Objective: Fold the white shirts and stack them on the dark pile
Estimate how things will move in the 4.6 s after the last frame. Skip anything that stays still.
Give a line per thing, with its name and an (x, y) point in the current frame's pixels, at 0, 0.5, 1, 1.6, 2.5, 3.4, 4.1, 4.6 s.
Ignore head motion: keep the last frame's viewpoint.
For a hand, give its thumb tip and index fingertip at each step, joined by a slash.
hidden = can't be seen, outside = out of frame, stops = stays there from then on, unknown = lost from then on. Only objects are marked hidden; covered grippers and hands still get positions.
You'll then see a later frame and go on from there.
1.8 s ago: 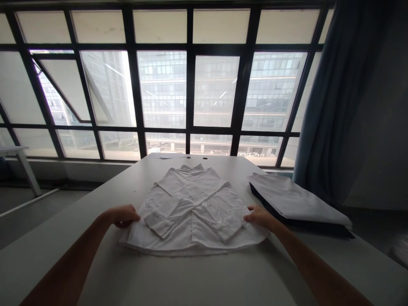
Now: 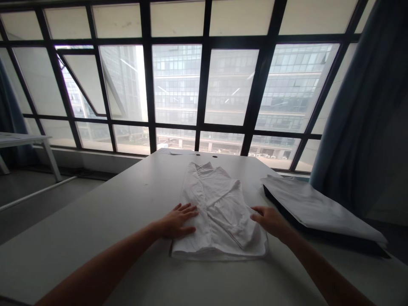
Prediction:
white shirt: (217, 211) (210, 212) (210, 213) (211, 215) (211, 231) (210, 242) (205, 228) (208, 228)
left hand: (195, 232)/(200, 214) (200, 239)/(205, 217) (199, 241)/(205, 219) (202, 272)/(218, 243) (203, 246)/(209, 240) (206, 237)/(211, 217) (205, 185)/(201, 179) (211, 188)/(209, 179)
right hand: (251, 215)/(246, 212) (220, 230)/(215, 219) (215, 243)/(214, 251) (227, 253)/(218, 219) (221, 249)/(215, 234) (213, 253)/(203, 228) (214, 255)/(203, 230) (219, 240)/(210, 218)

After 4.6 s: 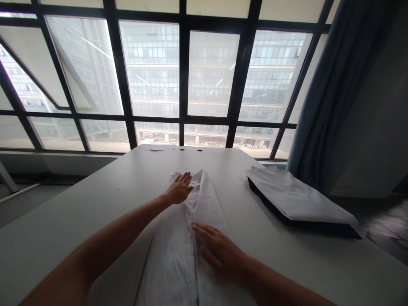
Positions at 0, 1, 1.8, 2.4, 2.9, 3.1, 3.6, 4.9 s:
white shirt: (190, 235) (194, 223) (185, 222) (187, 227) (187, 196) (186, 207) (186, 207) (183, 211)
left hand: (193, 188)/(192, 178) (199, 258)/(210, 230) (157, 201)/(163, 198) (157, 238)/(170, 220) (166, 193)/(165, 202) (167, 204)/(162, 211) unknown
right hand: (201, 253)/(191, 226) (199, 179)/(202, 172) (218, 210)/(213, 201) (214, 230)/(206, 218) (206, 194)/(209, 204) (206, 199)/(210, 205) (214, 218)/(216, 213) (193, 233)/(191, 215)

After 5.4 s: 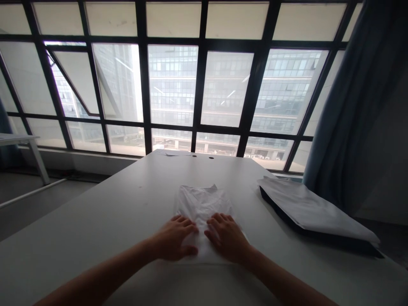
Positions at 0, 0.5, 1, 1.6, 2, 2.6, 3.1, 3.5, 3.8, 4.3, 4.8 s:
white shirt: (203, 221) (203, 223) (214, 248) (217, 244) (219, 244) (231, 233) (278, 192) (313, 200) (314, 204) stops
left hand: (198, 249)/(201, 228) (203, 264)/(201, 222) (198, 238)/(198, 216) (189, 222)/(187, 207) (187, 221)/(180, 205) (185, 220)/(178, 207) (185, 221)/(179, 209) (185, 221)/(180, 209) (189, 217)/(185, 205) (201, 202)/(197, 194) (201, 202)/(196, 194)
right hand: (206, 230)/(206, 224) (205, 268)/(200, 217) (205, 235)/(202, 217) (207, 207)/(208, 197) (221, 203)/(230, 204) (243, 204)/(246, 207) (278, 154)/(283, 158) (270, 195)/(279, 193) (231, 202)/(236, 193) (206, 200)/(210, 194) (206, 200)/(210, 194)

